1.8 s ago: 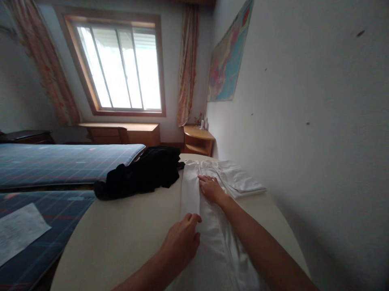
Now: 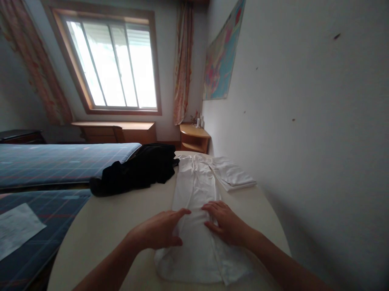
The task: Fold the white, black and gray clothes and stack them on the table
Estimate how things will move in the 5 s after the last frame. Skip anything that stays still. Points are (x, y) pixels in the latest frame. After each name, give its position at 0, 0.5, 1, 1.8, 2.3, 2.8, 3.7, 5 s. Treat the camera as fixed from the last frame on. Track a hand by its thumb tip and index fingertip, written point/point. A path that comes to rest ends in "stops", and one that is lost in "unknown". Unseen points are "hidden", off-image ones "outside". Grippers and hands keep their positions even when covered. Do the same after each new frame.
left hand: (180, 246)/(190, 212) (182, 248)/(194, 225) (190, 241)/(200, 247) (194, 243)/(205, 244) (198, 277)/(208, 274) (200, 275)/(214, 272) (205, 265)/(214, 252) (186, 220)/(197, 207)
right hand: (206, 224)/(201, 210) (205, 219)/(199, 212) (201, 207)/(194, 203) (202, 207)/(196, 204) (200, 208)/(198, 209) (193, 186)/(195, 189) (194, 190)/(194, 174) (193, 202)/(191, 203)

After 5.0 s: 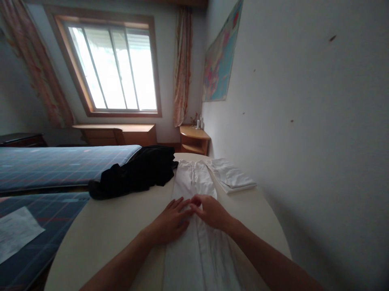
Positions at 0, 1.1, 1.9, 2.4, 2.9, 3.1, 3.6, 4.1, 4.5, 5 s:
white shirt: (198, 220) (198, 215) (197, 211) (196, 214) (195, 213) (194, 210) (192, 205) (197, 212) stops
left hand: (185, 224)/(196, 210) (208, 254)/(215, 253) (202, 238)/(208, 241) (211, 263)/(213, 265) (205, 272)/(216, 254) (203, 260)/(213, 247) (197, 244)/(208, 237) (205, 253)/(207, 256) (202, 281)/(210, 267) (230, 279)/(236, 263)
right hand: (191, 205)/(190, 206) (198, 183)/(193, 183) (198, 174)/(196, 173) (197, 178)/(194, 177) unknown

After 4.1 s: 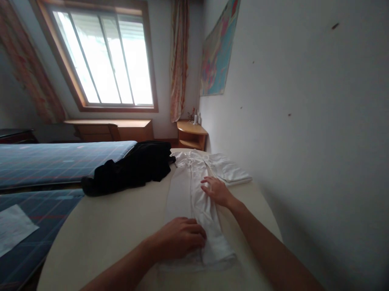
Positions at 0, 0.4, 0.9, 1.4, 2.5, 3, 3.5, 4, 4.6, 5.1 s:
white shirt: (193, 206) (193, 205) (193, 207) (192, 207) (195, 210) (198, 215) (198, 214) (196, 211) stops
left hand: (201, 246)/(203, 249) (198, 273)/(206, 259) (225, 270)/(231, 254) (230, 261)/(228, 258) (211, 281)/(215, 238) (197, 233)/(202, 214) (192, 229)/(197, 208) (191, 244)/(197, 211) (192, 245)/(201, 216) (192, 247)/(206, 224)
right hand: (202, 186)/(201, 183) (209, 195)/(207, 193) (208, 196)/(206, 194) (208, 196)/(206, 194) (201, 205)/(195, 200) (201, 208)/(195, 196) (200, 198)/(194, 194) (196, 185)/(193, 185) (192, 183)/(190, 176) (187, 181)/(189, 174)

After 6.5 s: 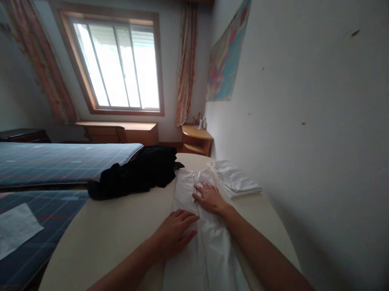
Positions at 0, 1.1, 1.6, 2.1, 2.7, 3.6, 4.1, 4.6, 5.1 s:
white shirt: (201, 221) (199, 222) (197, 212) (198, 213) (198, 216) (198, 216) (198, 215) (198, 212) (198, 211)
left hand: (195, 231)/(201, 220) (186, 217)/(190, 206) (188, 225)/(192, 209) (191, 234)/(194, 214) (191, 245)/(196, 237) (191, 285)/(197, 253) (188, 278)/(196, 272) (187, 270)/(193, 265) (181, 281)/(201, 239)
right hand: (193, 195)/(195, 186) (189, 194)/(189, 185) (189, 179)/(189, 173) (187, 177)/(190, 170) (188, 187)/(191, 179) (200, 237)/(199, 216) outside/(204, 273) (204, 265)/(199, 265) (207, 242)/(204, 246)

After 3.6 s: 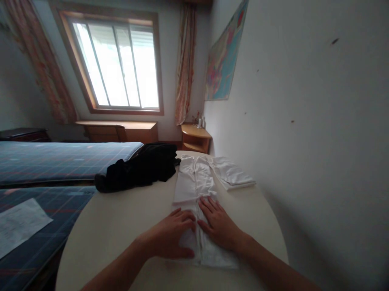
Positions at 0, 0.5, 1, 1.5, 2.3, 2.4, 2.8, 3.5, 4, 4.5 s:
white shirt: (197, 204) (197, 203) (197, 201) (197, 199) (197, 199) (197, 199) (198, 198) (198, 207) (195, 197) (197, 195)
left hand: (191, 258)/(196, 234) (189, 253)/(196, 248) (188, 247)/(192, 243) (183, 255)/(200, 221) (182, 241)/(196, 214) (183, 241)/(197, 213) (185, 213)/(190, 205) (185, 221)/(187, 214) (179, 205)/(181, 186) (183, 233)/(189, 229)
right hand: (199, 222)/(198, 205) (204, 271)/(202, 249) (202, 243)/(198, 244) (205, 224)/(202, 228) (208, 225)/(201, 215) (206, 222)/(201, 215) (203, 219)/(202, 220) (207, 250)/(207, 244) (198, 198)/(191, 186) (199, 243)/(192, 215)

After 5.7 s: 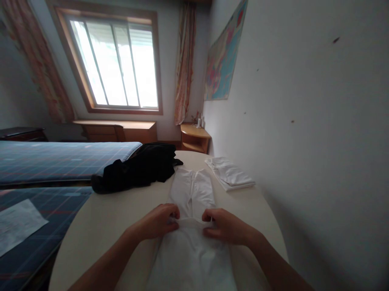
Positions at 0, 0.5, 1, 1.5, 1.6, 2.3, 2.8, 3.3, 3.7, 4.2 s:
white shirt: (193, 226) (193, 226) (191, 211) (192, 207) (192, 208) (191, 242) stops
left hand: (175, 226)/(177, 221) (177, 223)/(183, 212) (177, 182)/(179, 175) (182, 253)/(184, 238) (180, 251)/(183, 241) (187, 226)/(191, 224) (184, 202)/(183, 191) (175, 209)/(174, 206) (170, 214)/(167, 210) (167, 214)/(168, 210)
right hand: (207, 235)/(204, 226) (203, 224)/(201, 222) (202, 181)/(199, 176) (199, 249)/(199, 234) (200, 257)/(198, 241) (201, 218)/(200, 218) (206, 184)/(207, 185) (197, 200)/(196, 195) (205, 217)/(208, 210) (211, 218)/(210, 212)

